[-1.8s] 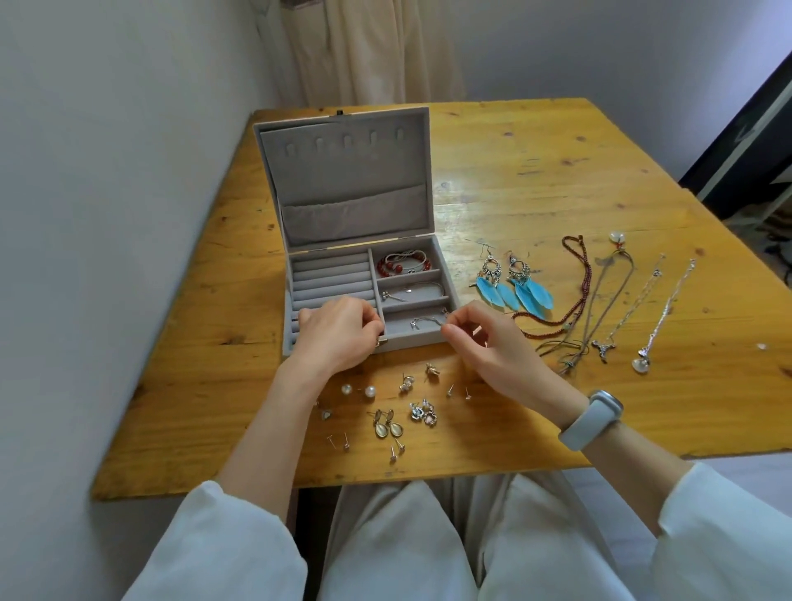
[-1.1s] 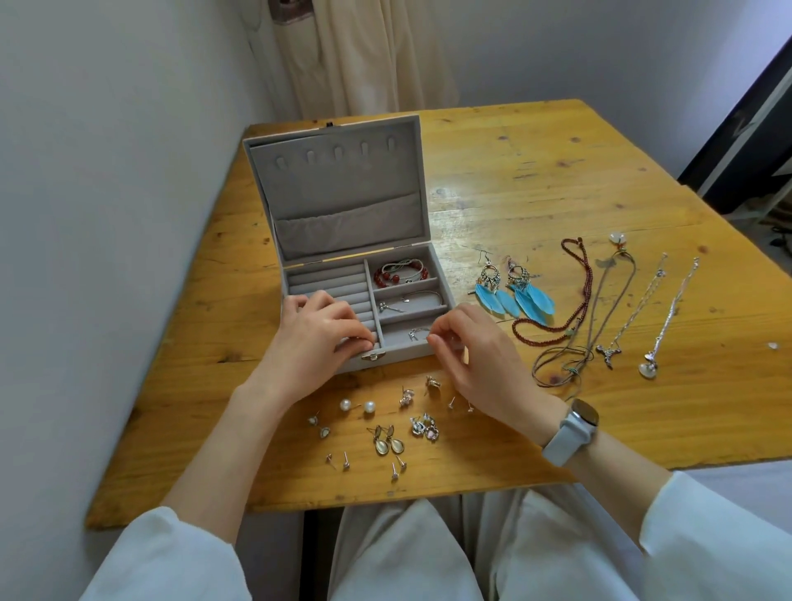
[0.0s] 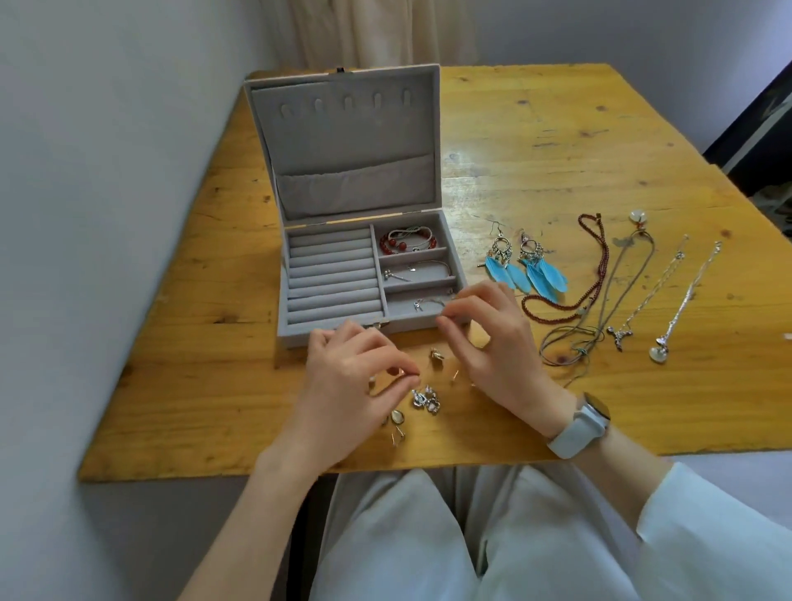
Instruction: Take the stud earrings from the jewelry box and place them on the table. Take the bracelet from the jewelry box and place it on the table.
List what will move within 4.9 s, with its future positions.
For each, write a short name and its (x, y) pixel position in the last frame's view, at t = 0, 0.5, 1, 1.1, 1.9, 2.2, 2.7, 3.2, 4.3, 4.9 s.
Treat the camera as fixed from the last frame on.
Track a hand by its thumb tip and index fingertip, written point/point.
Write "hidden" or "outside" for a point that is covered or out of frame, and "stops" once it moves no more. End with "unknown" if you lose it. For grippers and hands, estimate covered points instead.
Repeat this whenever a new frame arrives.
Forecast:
red beaded bracelet: (407, 242) (407, 242) (407, 242) (407, 242) (407, 242) (407, 242) (400, 247) (413, 224) (671, 379) (648, 368)
cream cord bracelet with red beads: (410, 237) (410, 237) (410, 237) (410, 237) (410, 237) (410, 237) (407, 240) (416, 212) (789, 343) (718, 373)
left hand: (422, 374)/(421, 366) (458, 426)/(458, 419) (459, 417)/(460, 412) (454, 417)/(457, 407) (434, 376)/(431, 364) (384, 259)/(387, 244) (369, 250)/(370, 220) (370, 250)/(372, 221) (652, 373)/(675, 354) (686, 447)/(692, 371)
right hand: (439, 313)/(443, 312) (457, 403)/(460, 402) (467, 398)/(466, 399) (469, 398)/(463, 398) (471, 379)/(456, 377) (445, 271)/(431, 262) (424, 239)/(414, 239) (425, 202)/(423, 204) (775, 344)/(770, 344) (712, 382)/(700, 343)

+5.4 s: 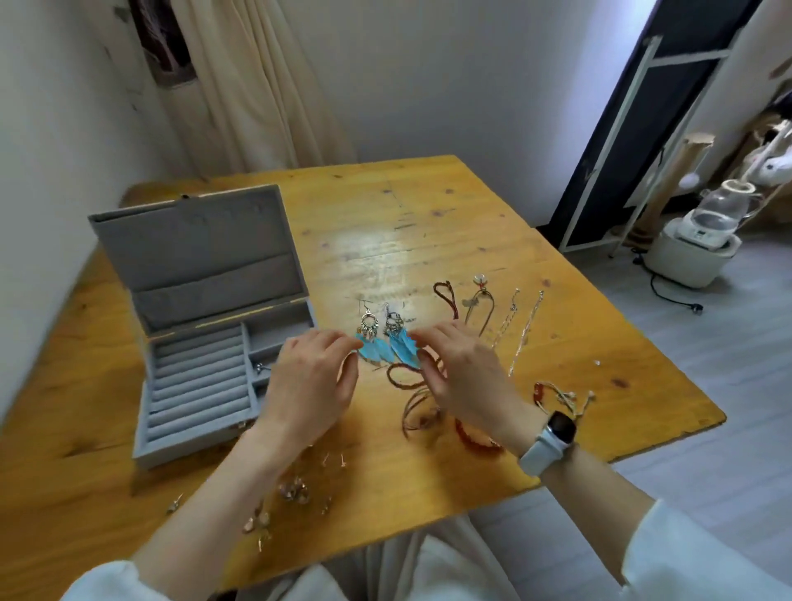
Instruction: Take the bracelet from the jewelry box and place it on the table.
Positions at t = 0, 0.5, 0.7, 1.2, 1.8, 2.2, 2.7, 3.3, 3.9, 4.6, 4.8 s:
thin silver charm bracelet: (264, 368) (265, 365) (262, 369) (351, 287) (418, 311) (578, 296) (581, 332) stops
thin silver bracelet: (303, 388) (303, 388) (303, 388) (310, 384) (314, 340) (454, 315) (525, 314) (515, 323) (506, 328) (596, 339) (631, 371)
left hand: (344, 361)/(349, 348) (252, 375)/(251, 359) (249, 377)/(246, 362) (300, 391)/(299, 381) (316, 334)/(319, 334) (449, 305)/(453, 309) (522, 313)/(524, 315) (501, 322)/(506, 326) (489, 322)/(492, 328) (555, 327)/(560, 327) (594, 350)/(617, 356)
right hand: (415, 353)/(404, 336) (270, 353)/(275, 354) (269, 354)/(277, 356) (352, 293)/(351, 294) (422, 308)/(416, 305) (592, 286)/(581, 277) (538, 337)/(527, 317) (520, 328)/(516, 329) (516, 332)/(518, 334) (623, 340)/(620, 327) (659, 366)/(644, 354)

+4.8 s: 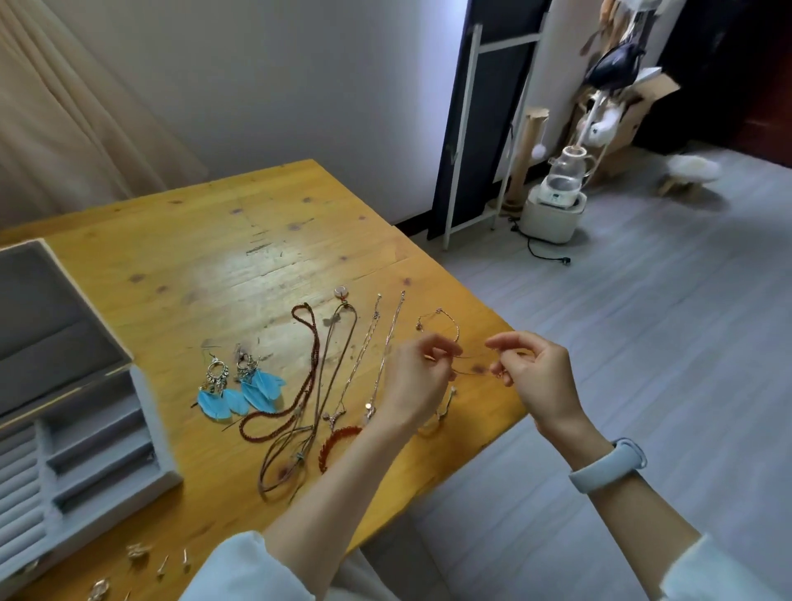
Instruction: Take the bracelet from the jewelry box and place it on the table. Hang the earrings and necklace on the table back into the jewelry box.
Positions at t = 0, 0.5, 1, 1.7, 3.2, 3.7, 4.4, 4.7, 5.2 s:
thin silver bracelet: (471, 364) (486, 362) (491, 370) (477, 371) hidden hidden hidden hidden hidden
blue feather earring: (257, 383) (257, 383) (257, 383) (257, 383) outside outside outside outside outside
blue feather earring: (219, 395) (219, 395) (219, 395) (219, 395) hidden outside outside outside outside
left hand: (441, 349)/(461, 350) (471, 354)/(471, 350) (480, 360)/(473, 348) (227, 369)/(234, 358) outside outside outside outside outside
right hand: (502, 348)/(484, 342) (502, 345)/(494, 343) (500, 368)/(496, 351) (311, 368)/(302, 366) outside outside outside outside outside

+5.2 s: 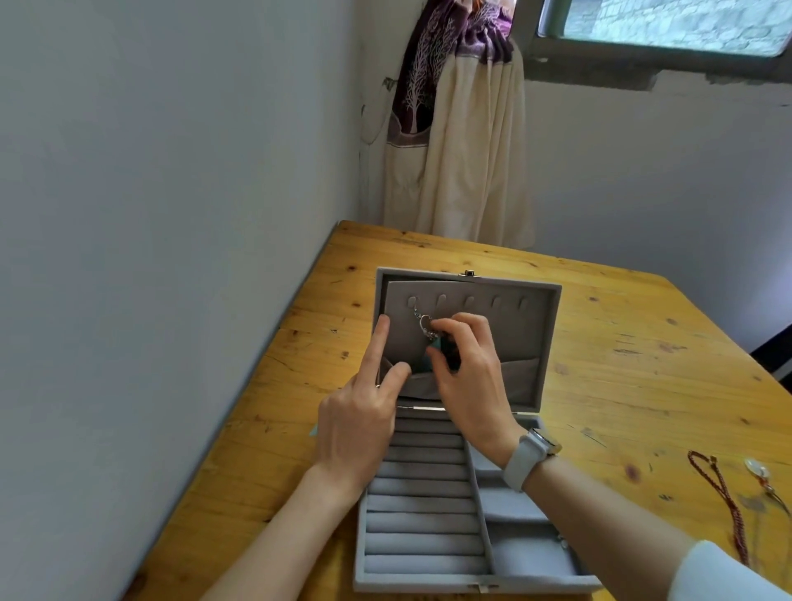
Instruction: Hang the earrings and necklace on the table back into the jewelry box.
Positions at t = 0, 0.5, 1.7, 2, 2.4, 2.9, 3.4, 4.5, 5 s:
blue feather earring: (434, 343) (421, 349) (416, 339) stops
blue feather earring: (313, 431) hidden (480, 405) (531, 347) (494, 352) (431, 357) (420, 358) (426, 360) (427, 358)
left hand: (395, 392)/(405, 380) (398, 384)/(405, 360) (477, 383)/(481, 371) (429, 399)/(429, 358) (427, 407)/(431, 377) (423, 406)/(437, 376) (423, 410)/(440, 378) (411, 409)/(422, 373) (396, 405)/(398, 367)
right hand: (430, 347)/(430, 321) (436, 376)/(419, 352) (491, 386)/(494, 386) (504, 290)/(498, 294) (498, 286)/(491, 291) (431, 293)/(423, 290) (424, 306)/(416, 292) (462, 378)/(439, 353) (465, 377)/(448, 343)

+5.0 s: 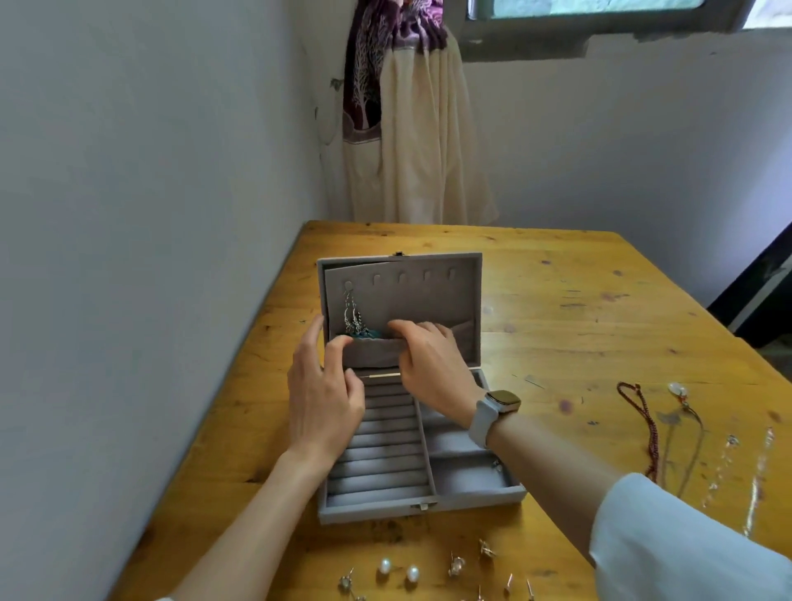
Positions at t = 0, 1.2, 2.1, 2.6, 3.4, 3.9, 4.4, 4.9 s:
dark red cord necklace: (643, 424) (643, 456) (440, 233) (435, 280) (381, 294) (380, 299) stops
left hand: (351, 374)/(348, 342) (598, 431)/(578, 387) (406, 264)/(403, 250) (410, 320)/(389, 288) (372, 290)/(346, 257) (370, 293)/(344, 255) (366, 301)/(344, 256) (357, 300)/(345, 258)
right hand: (406, 343)/(391, 317) (640, 356)/(636, 364) (482, 176)/(468, 164) (447, 221)/(436, 211) (370, 262)/(373, 261) (385, 266)/(383, 263) (411, 319)/(408, 306) (420, 341)/(417, 329)

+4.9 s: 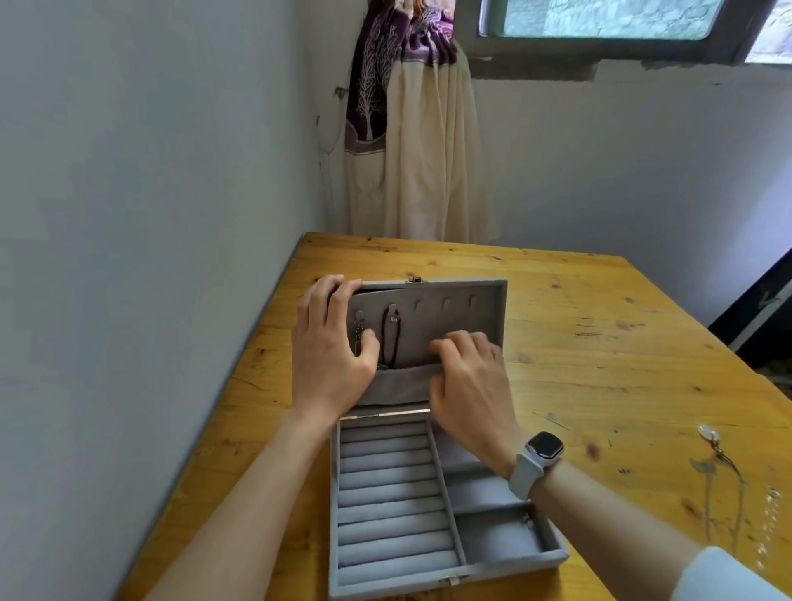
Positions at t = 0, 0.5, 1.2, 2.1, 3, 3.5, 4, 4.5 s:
brown cord pendant necklace: (723, 489) (723, 489) (723, 489) outside outside (535, 237) (461, 253) (430, 273)
left hand: (371, 328)/(358, 281) (367, 335)/(357, 284) (627, 448)/(618, 394) (629, 471)/(617, 434) (586, 410)/(605, 400) (411, 398)/(421, 362) (407, 418)/(411, 395) (409, 413)/(413, 391)
right hand: (439, 376)/(434, 361) (428, 383)/(422, 373) (681, 444)/(657, 425) (714, 582)/(662, 536) (701, 330)/(688, 316) (568, 156)/(563, 147) (480, 135)/(482, 125) (455, 176)/(454, 172)

